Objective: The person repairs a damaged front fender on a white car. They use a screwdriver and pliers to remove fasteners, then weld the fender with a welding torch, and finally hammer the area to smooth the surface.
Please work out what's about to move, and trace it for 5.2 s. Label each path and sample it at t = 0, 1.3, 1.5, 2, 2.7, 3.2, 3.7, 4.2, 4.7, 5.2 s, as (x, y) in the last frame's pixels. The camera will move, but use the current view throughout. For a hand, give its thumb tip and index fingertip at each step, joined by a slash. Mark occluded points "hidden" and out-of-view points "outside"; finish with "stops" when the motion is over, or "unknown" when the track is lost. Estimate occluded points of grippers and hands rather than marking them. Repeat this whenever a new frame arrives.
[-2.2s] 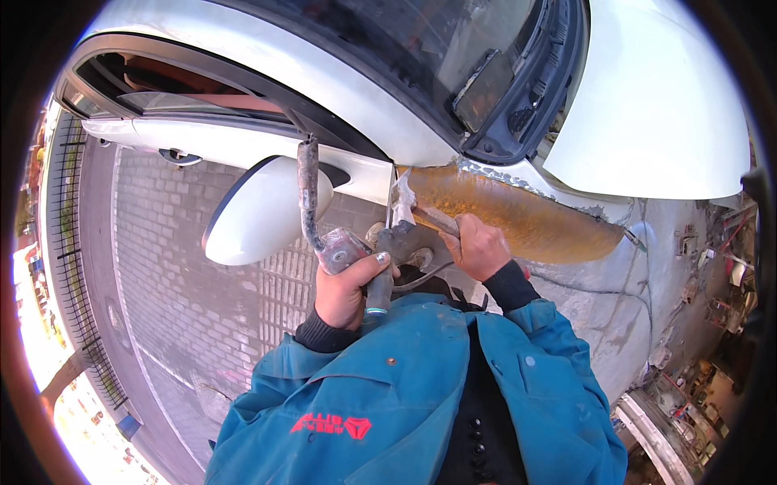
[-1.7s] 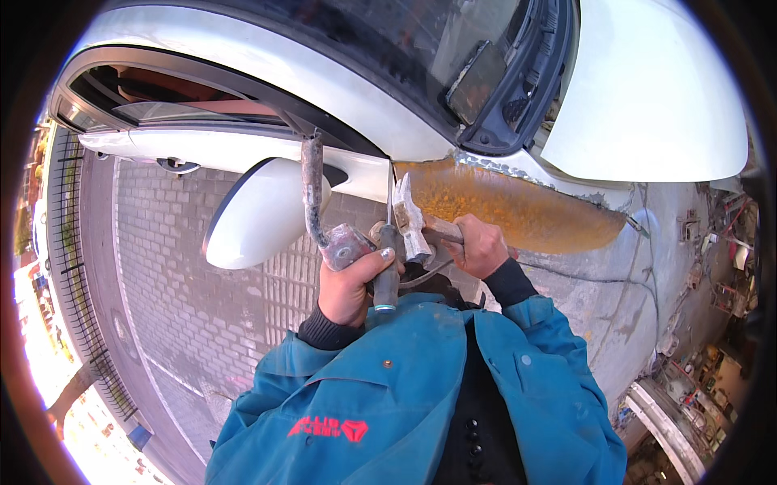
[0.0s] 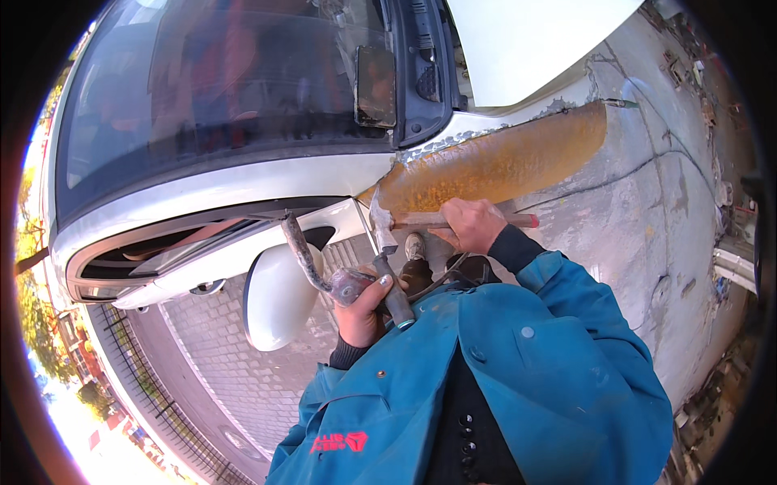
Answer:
wooden-handled claw hammer: (447, 223) (477, 125) (471, 116) (473, 124) stops
welding torch with bent neck: (334, 289) (336, 272) (340, 273) (352, 275) (342, 278) (429, 262) (487, 224) (460, 228) (459, 220) (457, 219)
left hand: (383, 280)/(383, 276) (382, 264)/(377, 270) (382, 262)/(379, 267) (385, 261)/(388, 261) (369, 269)/(367, 239) (381, 302)/(374, 281) (416, 301)/(420, 286) (420, 295)/(425, 279) stops
right hand: (434, 232)/(451, 219) (466, 122)/(478, 89) (463, 116)/(471, 85) (373, 290)/(365, 243) (391, 294)/(377, 254) (453, 283)/(469, 266) (487, 262)/(493, 220) (474, 260)/(471, 235) (467, 253)/(476, 240) (467, 252)/(477, 239)

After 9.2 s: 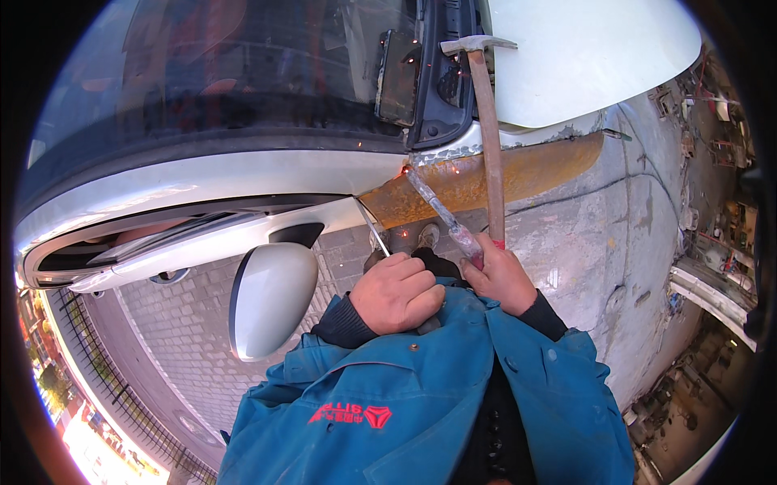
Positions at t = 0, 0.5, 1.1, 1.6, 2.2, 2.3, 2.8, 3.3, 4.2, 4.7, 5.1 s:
welding torch with bent neck: (456, 229) (456, 228) (456, 229) (456, 229) (460, 230) (463, 231) (460, 242) (458, 249) (469, 246) (482, 246) (480, 230)
gray-handled screwdriver: (392, 261) (392, 261) (392, 261) (393, 261) (392, 261) (392, 261) (385, 266) (369, 273) (384, 281) (436, 249) (445, 226)
left hand: (427, 304)/(435, 290) (427, 304)/(436, 290) (427, 305)/(436, 291) (427, 306)/(436, 291) (426, 304)/(436, 290) (426, 303)/(435, 290) (418, 304)/(424, 289) (400, 299)/(396, 296) (412, 321)/(419, 316) (454, 293)/(465, 293) (466, 273)/(472, 268)
right hand: (463, 263)/(473, 249) (463, 262)/(473, 249) (463, 262)/(473, 250) (463, 262)/(473, 250) (465, 262)/(471, 247) (466, 264)/(472, 248) (464, 275)/(469, 256) (461, 285)/(466, 267) (462, 279)/(473, 262) (473, 277)/(489, 253) (475, 261)/(486, 247)

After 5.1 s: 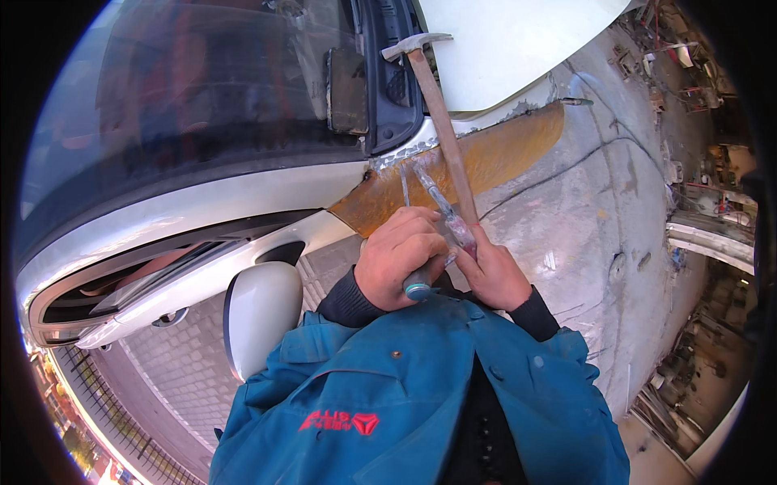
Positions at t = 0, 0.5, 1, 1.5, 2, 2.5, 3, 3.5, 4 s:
wooden-handled claw hammer: (444, 126) (444, 126) (444, 126) (444, 126) (444, 126) (440, 134) (459, 142) (447, 207) (445, 212)
welding torch with bent neck: (453, 219) (457, 211) (460, 213) (470, 224) (431, 236) (384, 240) (377, 262) (363, 260) (362, 260)
gray-handled screwdriver: (409, 218) (390, 207) (372, 210) (371, 232) (405, 271) (398, 291) (386, 294) (369, 289) (365, 288)
left hand: (441, 260)/(442, 252) (417, 216)/(405, 211) (404, 211)/(387, 208) (399, 232)/(378, 234) (437, 280)/(432, 243) (427, 280)/(416, 275) (407, 286)/(398, 287) (390, 284)/(381, 281) (387, 285)/(378, 278)
right hand: (453, 250)/(463, 235) (459, 241)/(467, 231) (459, 243)/(469, 236) (462, 254)/(472, 228) (426, 268)/(445, 210) (449, 190)/(471, 149) (472, 208)/(473, 199) (463, 249)/(472, 236) (460, 251)/(470, 243)

